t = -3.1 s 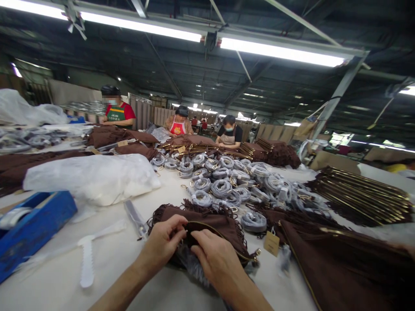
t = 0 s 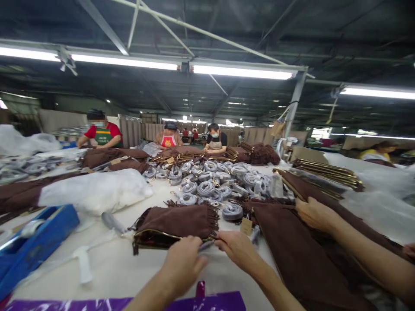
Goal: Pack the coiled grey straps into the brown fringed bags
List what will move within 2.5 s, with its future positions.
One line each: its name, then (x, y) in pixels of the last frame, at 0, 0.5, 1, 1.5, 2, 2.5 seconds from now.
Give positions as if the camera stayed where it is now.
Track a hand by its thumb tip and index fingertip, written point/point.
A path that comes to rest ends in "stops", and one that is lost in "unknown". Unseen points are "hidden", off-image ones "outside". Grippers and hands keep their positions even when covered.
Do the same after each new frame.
brown fringed bag: (176, 225) (177, 230) (190, 233) (190, 227) (208, 205) hidden
brown fringed bag: hidden hidden hidden (213, 195) (211, 190) (210, 187)
left hand: (200, 251)/(198, 251) (186, 240)/(188, 241) (141, 254)/(145, 242) (155, 234)/(157, 237) (154, 195)/(157, 189) (207, 195)/(205, 195)
right hand: (219, 240)/(220, 247) (220, 236)/(221, 245) (238, 243)/(238, 252) (196, 248)/(189, 224) (220, 195)/(217, 198) unknown

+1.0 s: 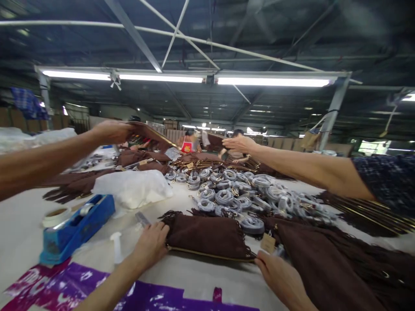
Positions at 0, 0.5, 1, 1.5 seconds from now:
brown fringed bag: (207, 236) (208, 230) (228, 211) hidden
brown fringed bag: hidden (233, 202) (231, 198) (229, 194)
left hand: (163, 246)/(167, 236) (176, 231)/(178, 233) (179, 194)/(181, 189) (225, 203)/(223, 202)
right hand: (258, 257)/(258, 266) (213, 252)/(207, 227) (242, 203)/(238, 205) unknown

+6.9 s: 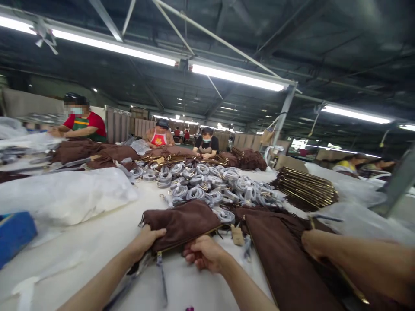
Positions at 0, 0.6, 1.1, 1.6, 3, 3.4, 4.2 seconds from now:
brown fringed bag: (182, 225) (177, 229) (174, 230) (170, 232) (176, 243) (173, 235) (173, 235)
white bundle of plastic tag fasteners: (25, 290) (25, 290) (25, 290) (25, 290) (25, 290) (92, 264) outside
left hand: (168, 233)/(167, 230) (166, 235)/(165, 233) (160, 233)/(159, 231) (158, 230)/(153, 233) (18, 288)/(25, 287) (76, 255)/(78, 258) unknown
right hand: (184, 247)/(181, 250) (151, 276)/(156, 270) (183, 251)/(184, 255) (177, 255)/(182, 244) (168, 276)/(160, 271) (153, 275)/(149, 271) (162, 290)/(168, 300)

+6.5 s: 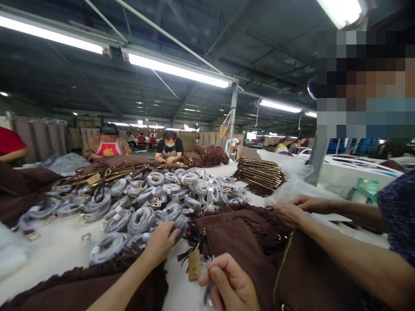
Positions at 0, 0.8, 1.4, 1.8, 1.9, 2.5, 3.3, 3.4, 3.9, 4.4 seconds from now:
coiled grey strap: (180, 226) outside outside outside outside outside outside outside hidden outside

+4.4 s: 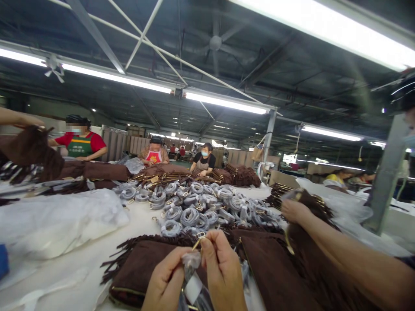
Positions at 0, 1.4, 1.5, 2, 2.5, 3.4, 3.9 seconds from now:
brown fringed bag: (146, 271) (146, 271) (146, 271) (146, 271) (146, 271) (146, 271) (168, 272)
coiled grey strap: (195, 289) (178, 295) (180, 299) (184, 304) (186, 305) outside outside
left hand: (188, 258)/(197, 256) (177, 258)/(177, 256) (178, 261)/(176, 258) (181, 264)/(176, 267) (184, 267)/(179, 269) (206, 253)/(205, 270) (150, 279)/(152, 284)
right hand: (204, 239)/(201, 254) (193, 262)/(194, 279) (196, 269)/(195, 283) (199, 271)/(199, 282) (201, 274)/(197, 280) (206, 266)/(201, 267) (195, 303)/outside

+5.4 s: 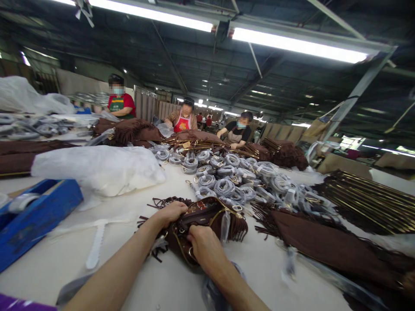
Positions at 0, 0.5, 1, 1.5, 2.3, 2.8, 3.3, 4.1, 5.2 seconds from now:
coiled grey strap: (224, 287) (217, 277) (209, 275) (208, 262) (195, 262) (196, 268) (194, 270) (193, 270) (192, 274)
left hand: (193, 209)/(191, 212) (192, 210)/(191, 210) (189, 208)/(191, 209) (201, 220)/(199, 222) (199, 224)/(192, 230) (201, 226)/(193, 233) (192, 221)/(188, 231) (192, 221)/(190, 231) (191, 224)/(188, 234)
right hand: (193, 238)/(190, 242) (185, 231)/(180, 229) (184, 226)/(185, 231) (196, 212)/(198, 217) (210, 205)/(202, 207) (200, 210)/(194, 209) (196, 217)/(191, 219) (195, 217)/(191, 221) (195, 223)/(188, 230)

